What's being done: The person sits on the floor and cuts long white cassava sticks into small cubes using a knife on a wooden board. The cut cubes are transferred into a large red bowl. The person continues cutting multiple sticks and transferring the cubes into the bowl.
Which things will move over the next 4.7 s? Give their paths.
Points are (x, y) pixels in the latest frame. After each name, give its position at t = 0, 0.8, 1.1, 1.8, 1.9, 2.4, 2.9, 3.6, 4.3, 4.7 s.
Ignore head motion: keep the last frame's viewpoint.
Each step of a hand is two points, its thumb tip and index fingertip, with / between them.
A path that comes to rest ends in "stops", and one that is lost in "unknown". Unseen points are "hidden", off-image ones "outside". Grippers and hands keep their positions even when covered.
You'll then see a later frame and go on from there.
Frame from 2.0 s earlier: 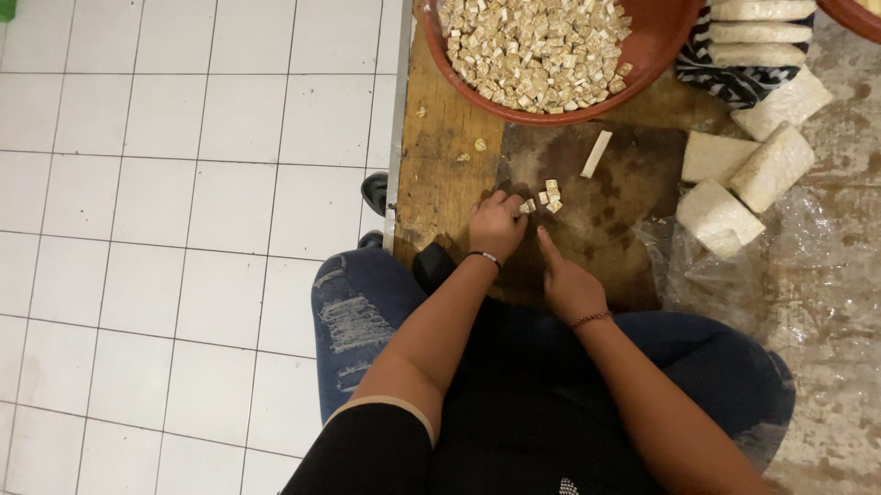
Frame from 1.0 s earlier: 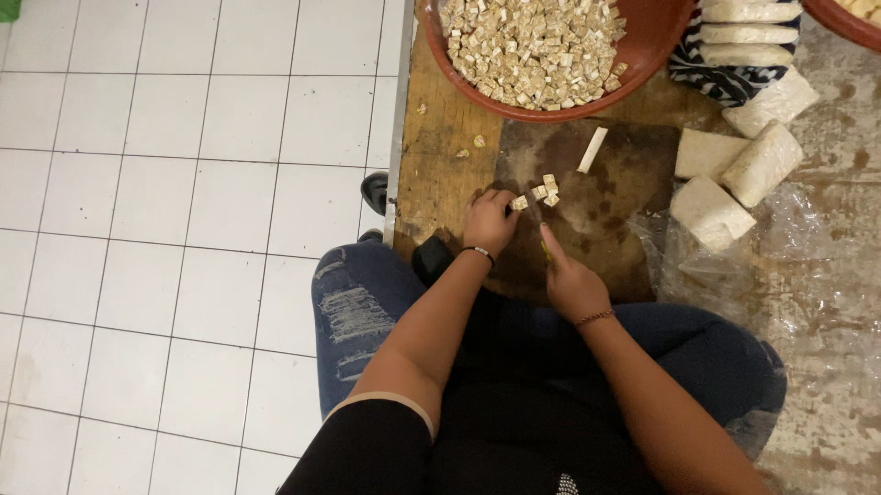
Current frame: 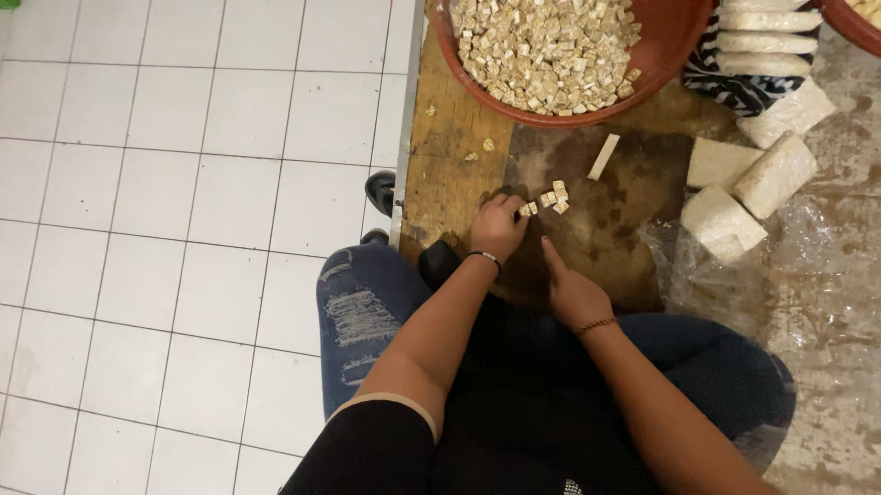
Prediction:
knife with yellow handle: (542, 234) (539, 231) (537, 231) (569, 245) (581, 235) (584, 206) (583, 212) (592, 202) stops
left hand: (526, 215)/(523, 207) (520, 207)/(516, 205) (520, 210)/(518, 209) (518, 215)/(513, 200) (525, 222)/(514, 197) (524, 219)/(519, 214) (530, 107)/(531, 94) (517, 173)/(522, 155) (521, 201)/(520, 193) (531, 99)/(532, 65)
right hand: (554, 280)/(546, 238) (553, 279)/(543, 238) (550, 276)/(541, 238) (576, 274)/(573, 225) (585, 265)/(589, 217) (578, 238)/(595, 195) (574, 239)/(594, 202) (579, 235)/(605, 195) (582, 235)/(609, 194) (578, 240)/(604, 201)

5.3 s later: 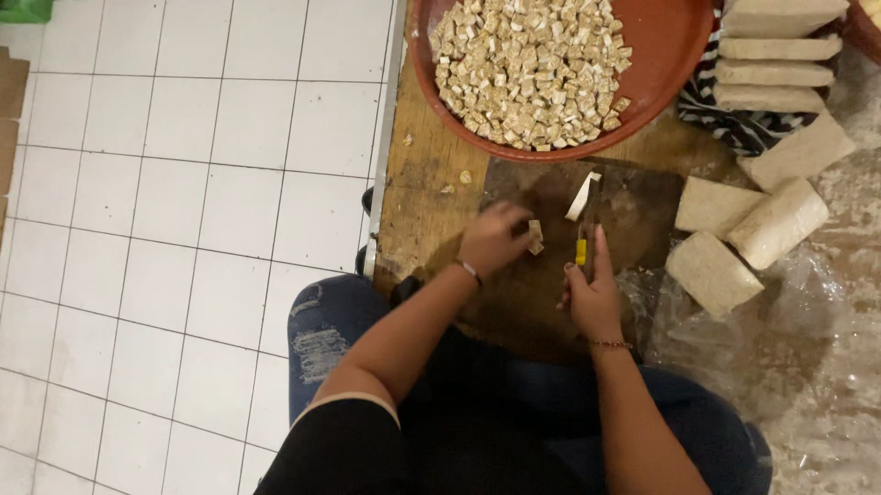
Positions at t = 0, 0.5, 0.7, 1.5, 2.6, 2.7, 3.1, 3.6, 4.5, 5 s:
knife with yellow handle: (585, 235) (585, 234) (583, 236) (582, 238) (582, 234) (581, 235) (582, 235) (584, 233) (613, 230) (615, 225)
long white cassava stick: (581, 197) (581, 197) (581, 197) (581, 197) (581, 197) (581, 197) (581, 197) (581, 197) (582, 198) (505, 228)
small cassava cube: (534, 226) (534, 226) (534, 226) (534, 226) (534, 226) (534, 226) (534, 226) (542, 191) hidden hidden
left hand: (534, 237)/(528, 216) (537, 249)/(538, 237) (535, 246)/(534, 228) (514, 86)/(512, 61) (540, 201)/(540, 177) (539, 215)/(542, 186) (540, 167)/(541, 155) (530, 190)/(534, 188) (571, 207)/(568, 195) (493, 227)/(493, 220)
right hand: (569, 268)/(600, 226) (569, 268)/(599, 225) (567, 269)/(598, 226) (567, 271)/(597, 230) (563, 266)/(597, 226) (563, 267)/(595, 227) (565, 265)/(596, 225) (566, 264)/(598, 223) (588, 255)/(632, 221) (594, 249)/(634, 212)

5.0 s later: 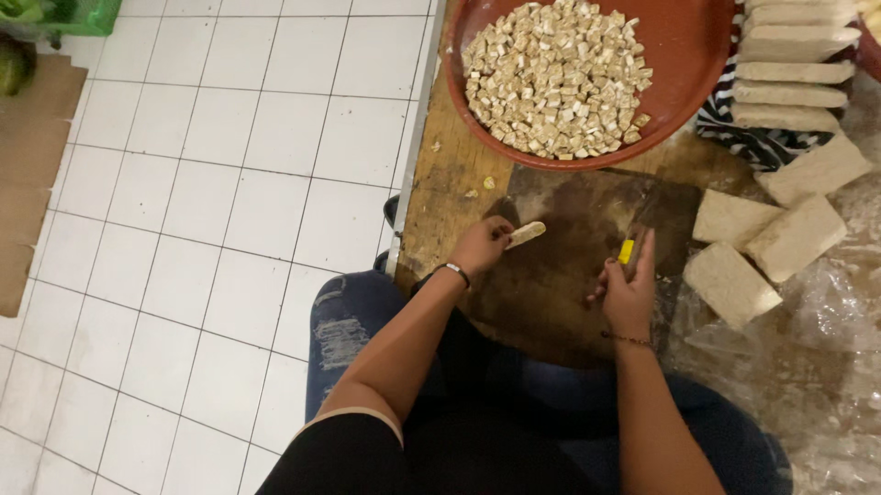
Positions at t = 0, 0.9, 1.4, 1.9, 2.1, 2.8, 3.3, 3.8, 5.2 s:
knife with yellow handle: (632, 239) (637, 241) (632, 241) (573, 260) (562, 264) (551, 265) (549, 264) (557, 255) (544, 259)
long white cassava stick: (524, 235) (535, 237) (532, 231) (532, 232) (540, 230) (536, 234) (525, 222) (508, 242) (533, 240)
left hand: (511, 238)/(511, 231) (530, 247)/(531, 226) (528, 246)/(527, 224) (534, 249)/(531, 219) (542, 239)/(541, 221) (534, 240)/(531, 233) (529, 225)/(524, 210) (517, 245)/(511, 231) (533, 243)/(530, 236)
right hand: (611, 262)/(652, 228) (617, 262)/(659, 230) (614, 265)/(654, 231) (567, 293)/(580, 245) (557, 296)/(563, 249) (557, 302)/(553, 260) (557, 310)/(556, 264) (563, 300)/(560, 256) (552, 298)/(548, 259)

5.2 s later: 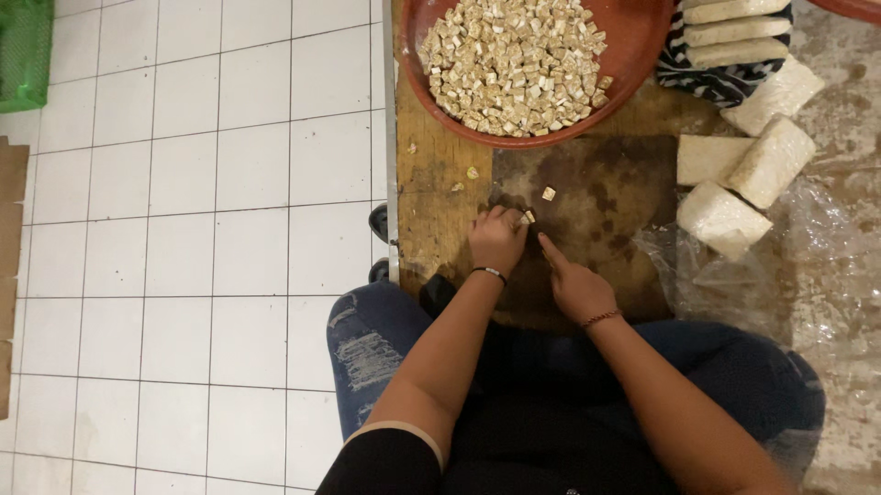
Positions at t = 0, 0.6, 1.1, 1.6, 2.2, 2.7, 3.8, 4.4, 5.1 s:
knife with yellow handle: (538, 237) (550, 239) (541, 241) (542, 241) (550, 251) (559, 236) (542, 228) (535, 232) (537, 239)
left hand: (524, 223)/(520, 218) (526, 219)/(519, 207) (522, 223)/(517, 214) (524, 225)/(519, 218) (528, 221)/(522, 208) (514, 254)/(505, 216) (542, 365)/(551, 360) (544, 302)/(532, 297) (521, 229)/(516, 215)
right hand: (554, 272)/(542, 235) (565, 278)/(555, 240) (554, 277)/(543, 237) (556, 274)/(543, 236) (569, 288)/(556, 249) (580, 275)/(568, 234) (550, 264)/(553, 216) (542, 266)/(539, 217) (549, 279)/(538, 236)

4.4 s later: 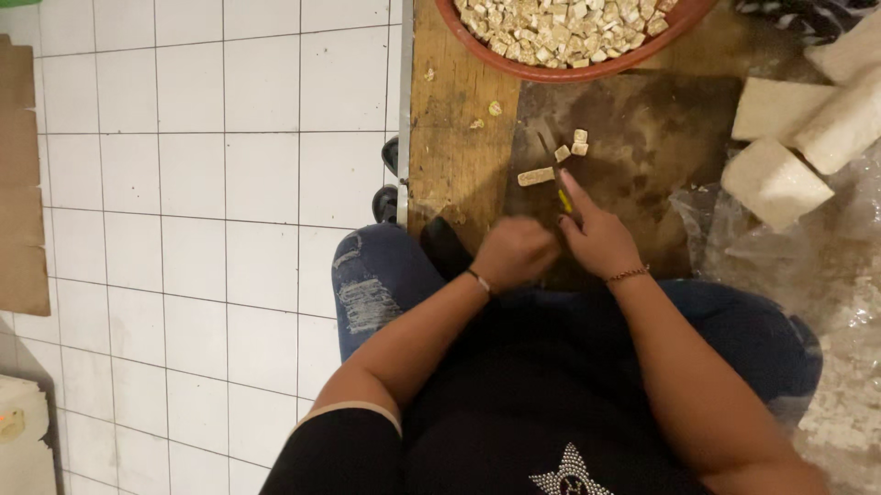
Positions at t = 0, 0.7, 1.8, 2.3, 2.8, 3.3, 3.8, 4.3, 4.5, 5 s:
knife with yellow handle: (557, 180) (559, 188) (561, 191) (569, 197) (564, 189) stops
long white cassava stick: (535, 176) (543, 166) (545, 167) (547, 161) (539, 162) stops
left hand: (558, 255)/(546, 249) (543, 175)/(539, 159) (543, 176)/(538, 171) (547, 162)/(540, 157) (538, 168)/(537, 151) (538, 172)/(535, 161) (539, 170)/(535, 162) (540, 172)/(535, 154) (539, 171)/(534, 158) (541, 172)/(535, 162)
right hand: (561, 218)/(564, 165) (566, 232)/(560, 184) (575, 232)/(565, 189) (583, 239)/(575, 195) (578, 227)/(566, 184) (572, 232)/(561, 190) stops

